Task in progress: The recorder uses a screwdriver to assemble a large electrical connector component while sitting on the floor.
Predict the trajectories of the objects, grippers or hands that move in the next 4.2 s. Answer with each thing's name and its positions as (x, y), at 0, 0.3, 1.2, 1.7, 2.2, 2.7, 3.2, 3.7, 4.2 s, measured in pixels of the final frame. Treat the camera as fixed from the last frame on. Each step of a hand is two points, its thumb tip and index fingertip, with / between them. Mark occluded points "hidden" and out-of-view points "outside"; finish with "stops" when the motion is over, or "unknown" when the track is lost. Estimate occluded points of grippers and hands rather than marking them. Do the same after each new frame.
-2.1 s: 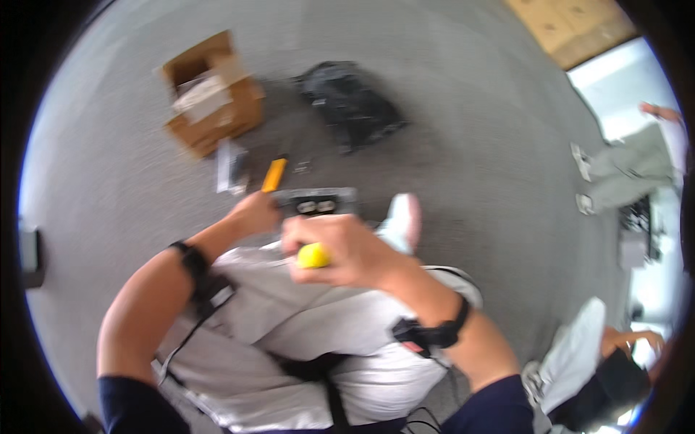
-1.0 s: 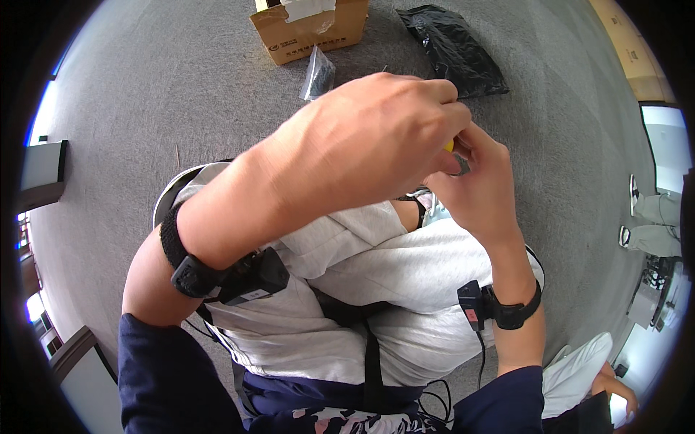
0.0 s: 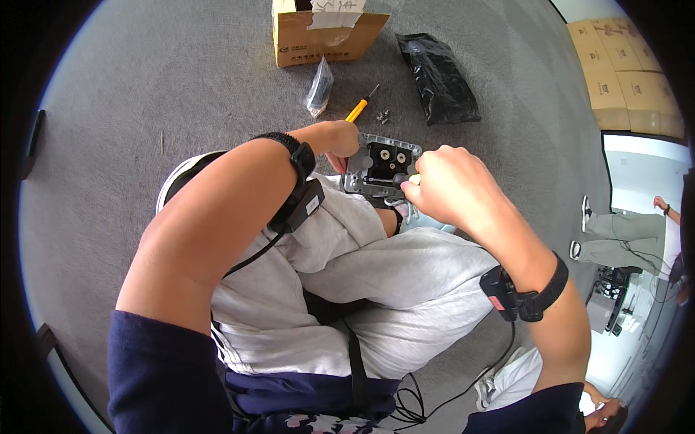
black and yellow screwdriver: (404, 180) (377, 183) (412, 188) (386, 179) (403, 183) (407, 184) (391, 177) (410, 186) (398, 184)
left hand: (352, 151)/(346, 163) (348, 153)/(340, 163) (355, 150)/(350, 161) (353, 149)/(345, 161) (362, 149)/(354, 159) (363, 148)/(357, 159) (362, 145)/(358, 149) (360, 145)/(358, 152) (361, 146)/(357, 155)
right hand: (413, 181)/(431, 182) (407, 191)/(415, 191) (421, 199)/(438, 199) (407, 178)/(408, 174) (407, 174)/(422, 186) (410, 178)/(430, 195) (415, 187)/(419, 187) (410, 174)/(418, 184) (398, 186)/(425, 198)

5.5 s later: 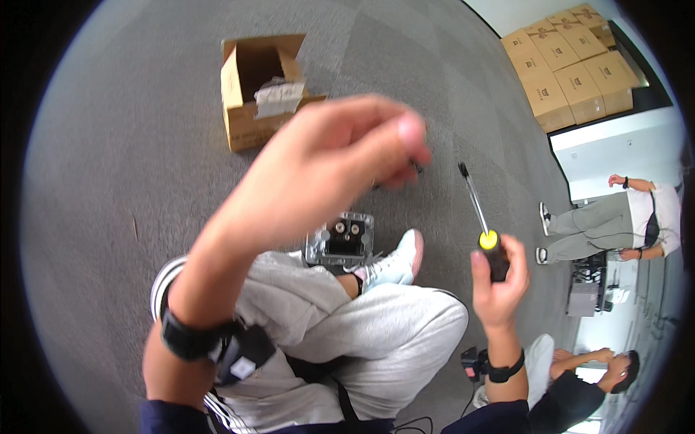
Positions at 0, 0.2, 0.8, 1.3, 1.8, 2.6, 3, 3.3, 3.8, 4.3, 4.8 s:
black and yellow screwdriver: (489, 241) (471, 267) (458, 285) (451, 293) (444, 237) (416, 254) (418, 264) (416, 265) (411, 253) (407, 253) (403, 255)
small dark screw: (463, 168) (426, 217) (460, 227) hidden hidden hidden hidden hidden hidden hidden hidden
left hand: (425, 154)/(426, 140) (466, 248)/(467, 202) (465, 254)/(462, 226) (452, 234)/(449, 225) (366, 196)/(354, 201) (375, 160)/(363, 186) (390, 195)/(376, 178) (389, 194)/(373, 178) (389, 198)/(374, 180) (343, 248)/(361, 218) (339, 247)/(362, 221)
right hand: (473, 254)/(494, 239) (454, 278)/(481, 260) (432, 302)/(461, 274) (423, 309)/(448, 283) (436, 270)/(448, 243) (433, 275)/(441, 252) (433, 273)/(437, 262) (430, 272)/(435, 262) (428, 249)/(435, 246) (417, 247)/(423, 259) (412, 250)/(419, 263)

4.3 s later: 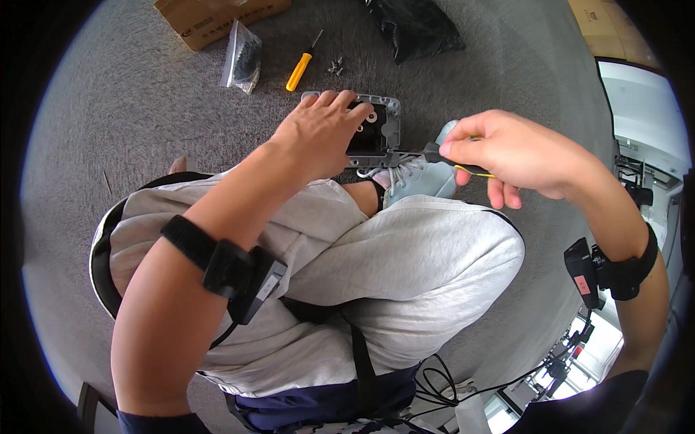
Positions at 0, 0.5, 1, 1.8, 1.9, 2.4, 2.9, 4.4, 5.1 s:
black and yellow screwdriver: (437, 153) (430, 155) (433, 159) (402, 152) (402, 139) (444, 140) (451, 134) (455, 128) (469, 135)
left hand: (345, 145)/(368, 103) (339, 145)/(371, 107) (347, 148)/(370, 113) (409, 178)/(409, 144) (427, 169)/(428, 132) (439, 163)/(440, 125) (448, 163)/(461, 113) (454, 154)/(468, 107) (447, 154)/(461, 107)
right hand: (452, 144)/(462, 164) (444, 148)/(454, 170) (455, 172)/(466, 180) (405, 136)/(412, 117) (411, 129)/(417, 104) (455, 156)/(468, 121) (466, 133)/(488, 119) (472, 141)/(485, 92) (471, 148)/(473, 120)

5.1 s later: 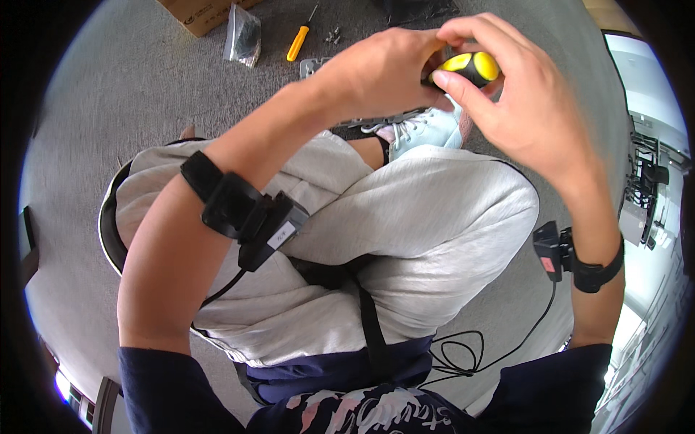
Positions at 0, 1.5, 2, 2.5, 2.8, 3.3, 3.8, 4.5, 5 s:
black and yellow screwdriver: (460, 71) (452, 70) (443, 61) (426, 58) (474, 59) (437, 46) (372, 18) (458, 42) (453, 51)
left hand: (444, 96)/(452, 51) (448, 84)/(470, 55) (426, 91)/(433, 63) (381, 95)/(398, 63) (378, 102)/(386, 87) unknown
right hand: (458, 74)/(456, 48) (445, 63)/(451, 39) (440, 75)/(449, 43) (431, 71)/(454, 48) (462, 69)/(482, 48) (431, 78)/(447, 54) (402, 42)/(421, 34) (449, 77)/(456, 55) (449, 55)/(461, 30)

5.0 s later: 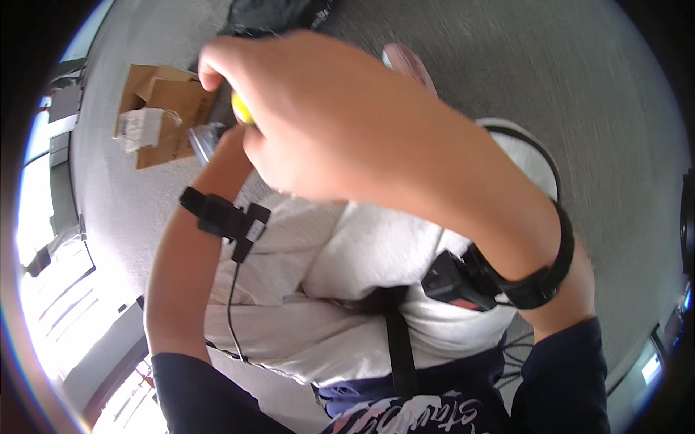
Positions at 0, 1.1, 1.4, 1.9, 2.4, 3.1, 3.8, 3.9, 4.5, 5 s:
black and yellow screwdriver: (243, 109) (285, 130) (279, 121) (271, 124) (262, 101) (263, 98) (271, 104) (271, 107) (264, 122) (273, 103)
right hand: (240, 120)/(231, 83) (297, 151)/(259, 116) (273, 152)/(258, 108) (264, 133)/(253, 112) (257, 127)/(250, 91) (253, 123)/(254, 85) (277, 122)/(263, 80) (263, 130)/(248, 89) (261, 131)/(252, 95) (267, 113)/(268, 90)

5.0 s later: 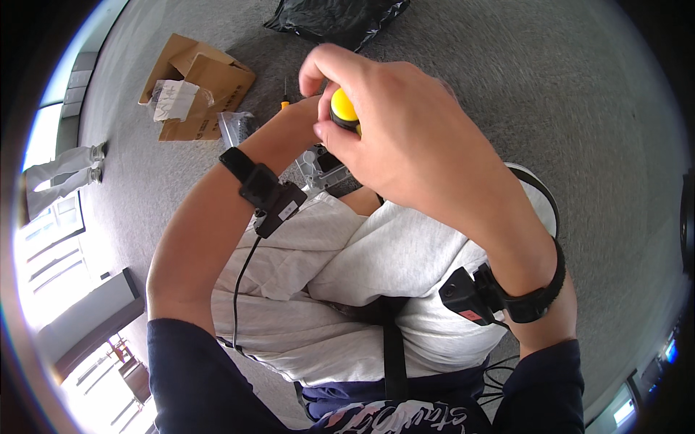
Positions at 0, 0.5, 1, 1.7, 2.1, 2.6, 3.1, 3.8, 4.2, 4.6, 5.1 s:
black and yellow screwdriver: (345, 111) (349, 113) (327, 114) (321, 114) (387, 61) (384, 56) (323, 116) (304, 151) (290, 172) (315, 165) (318, 181)
left hand: (370, 125)/(369, 117) (369, 126)/(371, 118) (362, 127)/(365, 119) (347, 123)/(352, 114) (341, 112)/(335, 106) (323, 91)/(326, 85) (288, 126)/(286, 107) (266, 141)/(267, 141) (245, 119)/(256, 99) (326, 188)/(328, 114) (340, 184)/(338, 110)
right hand: (337, 118)/(343, 98) (347, 117)/(345, 85) (335, 128)/(334, 85) (333, 131)/(338, 104) (366, 50)/(367, 38) (386, 17)/(382, 1) (307, 107)/(322, 86) (294, 139)/(305, 119) (268, 164)/(292, 134) (295, 167)/(334, 145) (317, 177)/(335, 183)

